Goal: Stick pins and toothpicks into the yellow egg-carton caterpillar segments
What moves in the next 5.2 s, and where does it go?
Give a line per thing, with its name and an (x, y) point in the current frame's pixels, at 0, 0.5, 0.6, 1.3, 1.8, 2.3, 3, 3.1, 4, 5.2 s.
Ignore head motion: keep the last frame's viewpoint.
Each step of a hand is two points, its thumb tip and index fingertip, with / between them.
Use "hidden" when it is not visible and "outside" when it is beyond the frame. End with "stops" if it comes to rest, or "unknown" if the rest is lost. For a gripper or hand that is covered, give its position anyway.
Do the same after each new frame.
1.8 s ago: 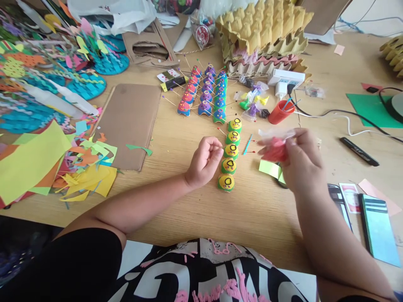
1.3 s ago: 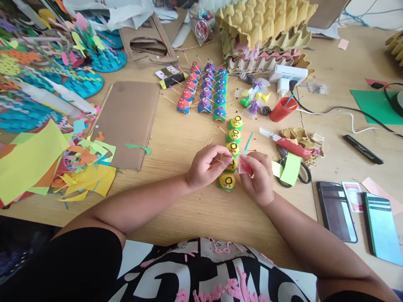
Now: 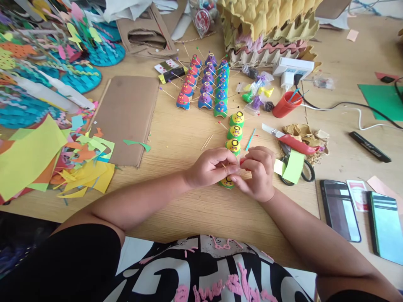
small clear bag of red beads: (240, 166) (243, 165) (241, 164) (238, 163) (244, 157) (242, 156) (241, 163) (241, 163) (248, 158) (242, 167)
wooden toothpick: (224, 166) (226, 171) (227, 171) (220, 166) (216, 162) hidden hidden hidden hidden (225, 167)
left hand: (241, 169)/(235, 171) (240, 170)/(235, 173) (237, 170)/(233, 173) (230, 155)/(225, 161) (235, 161)/(233, 160) (234, 157)/(235, 151) (238, 165)/(238, 159) (238, 165)/(238, 160) (233, 150)/(231, 151) (238, 168)/(247, 149)
right hand: (231, 175)/(241, 167) (242, 172)/(239, 173) (242, 172)/(240, 173) (236, 169)/(239, 164) (238, 165)/(246, 156) (243, 163)/(245, 161) (242, 168)/(245, 165) (242, 169)/(244, 165) (244, 162)/(247, 158) (242, 169)/(244, 156)

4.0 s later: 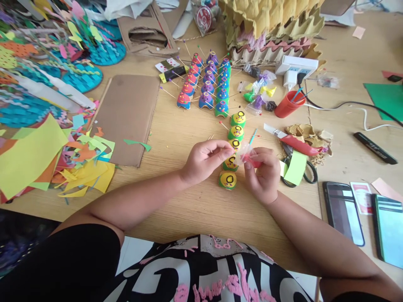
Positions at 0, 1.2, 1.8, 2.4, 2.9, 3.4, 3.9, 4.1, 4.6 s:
small clear bag of red beads: (249, 159) (243, 168) (241, 170) (240, 170) (250, 168) (254, 171) (248, 168) stops
left hand: (234, 150)/(232, 152) (238, 170)/(249, 150) (236, 169)/(248, 153) (236, 168)/(248, 154) (229, 153)/(238, 144) (221, 140)/(228, 141) (231, 162)/(247, 162) (236, 166)/(250, 165) (236, 166)/(241, 152)
right hand: (245, 163)/(248, 159) (243, 170)/(245, 157) (239, 166)/(237, 166) (239, 166)/(237, 166) (260, 160)/(252, 160) (252, 160)/(249, 161) (240, 166)/(244, 157) (243, 165)/(245, 160) (250, 171)/(247, 167)

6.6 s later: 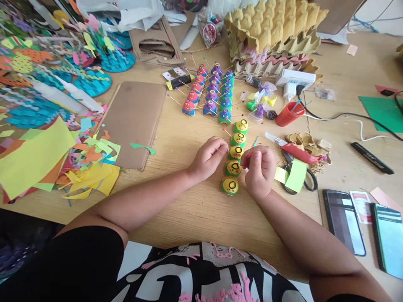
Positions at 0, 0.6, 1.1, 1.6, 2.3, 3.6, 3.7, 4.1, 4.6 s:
wooden toothpick: (228, 155) (233, 150) (234, 148) (233, 143) (231, 147) (233, 143) (231, 144) (232, 148) (230, 147)
left hand: (229, 146)/(228, 154) (231, 150)/(231, 156) (230, 148)/(232, 153) (227, 142)/(232, 143) (229, 149)/(228, 144) (229, 145)/(232, 144) (228, 144)/(233, 144) (228, 147)/(235, 151) (226, 145)/(234, 148)
right hand: (254, 152)/(247, 158) (249, 147)/(243, 158) (246, 144)/(243, 151) (240, 146)/(243, 143) (239, 148)/(233, 151) (240, 146)/(237, 142) (237, 147)/(234, 143) (232, 150)/(233, 145) (238, 148)/(234, 145)

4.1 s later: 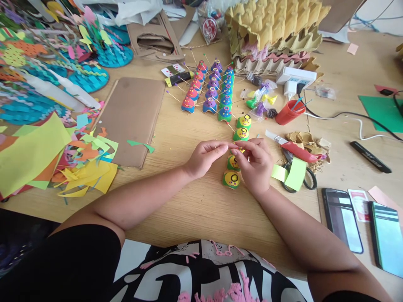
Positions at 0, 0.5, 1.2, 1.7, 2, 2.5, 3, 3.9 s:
wooden toothpick: (232, 146) (231, 145) (220, 138) (231, 141) (231, 146) (231, 147) (234, 144) (232, 147)
left hand: (229, 145)/(235, 149) (226, 143)/(234, 145) (221, 137)/(224, 140) (230, 143)/(226, 145) (231, 146)/(228, 148) stops
right hand: (232, 148)/(233, 142) (238, 146)/(234, 143) (250, 141)/(239, 147) (243, 141)/(237, 142) (235, 146)/(235, 147) (233, 148)/(233, 148) (245, 143)/(237, 137) (233, 149)/(232, 147)

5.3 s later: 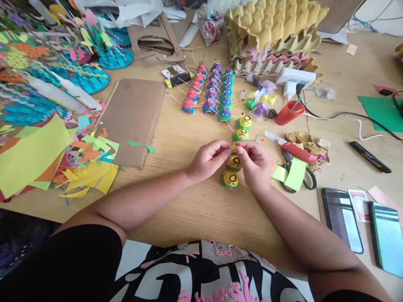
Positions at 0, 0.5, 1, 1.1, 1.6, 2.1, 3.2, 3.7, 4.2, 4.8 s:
wooden toothpick: (234, 148) (234, 149) (230, 142) (231, 140) (224, 130) (233, 135) (224, 125) (227, 131) stops
left hand: (233, 151)/(232, 153) (234, 152)/(232, 154) (230, 143)/(229, 146) (229, 142)/(228, 145) (225, 135)/(224, 139) (230, 135)/(229, 138) (227, 127)/(228, 131) (231, 133)/(230, 135) (229, 136)/(228, 139) (228, 135)/(229, 137)
right hand: (236, 148)/(234, 147) (238, 147)/(235, 147) (243, 154)/(235, 145) (245, 155)/(235, 148) (245, 154)/(235, 152) (243, 143)/(239, 142) (248, 133)/(241, 132) (248, 145)/(249, 142) (246, 151)/(245, 141) (242, 151)/(241, 142)

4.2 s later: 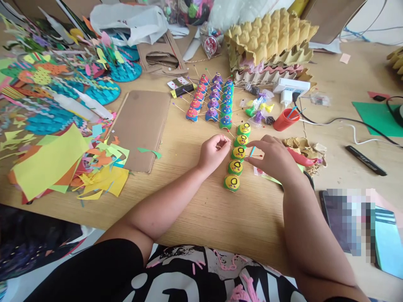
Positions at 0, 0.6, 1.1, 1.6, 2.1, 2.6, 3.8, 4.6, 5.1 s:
left hand: (230, 142)/(229, 145) (229, 142)/(230, 143) (231, 138)/(228, 140) (236, 143)/(233, 142) (240, 149)/(238, 148) (233, 140)/(231, 139) (236, 142)/(233, 141) stops
right hand: (246, 156)/(245, 146) (242, 156)/(241, 147) (242, 152)/(241, 145) (241, 149)/(238, 150) (244, 152)/(245, 155) (269, 141)/(267, 145) (244, 145)/(243, 148) (244, 148)/(241, 151) (245, 149)/(241, 150)

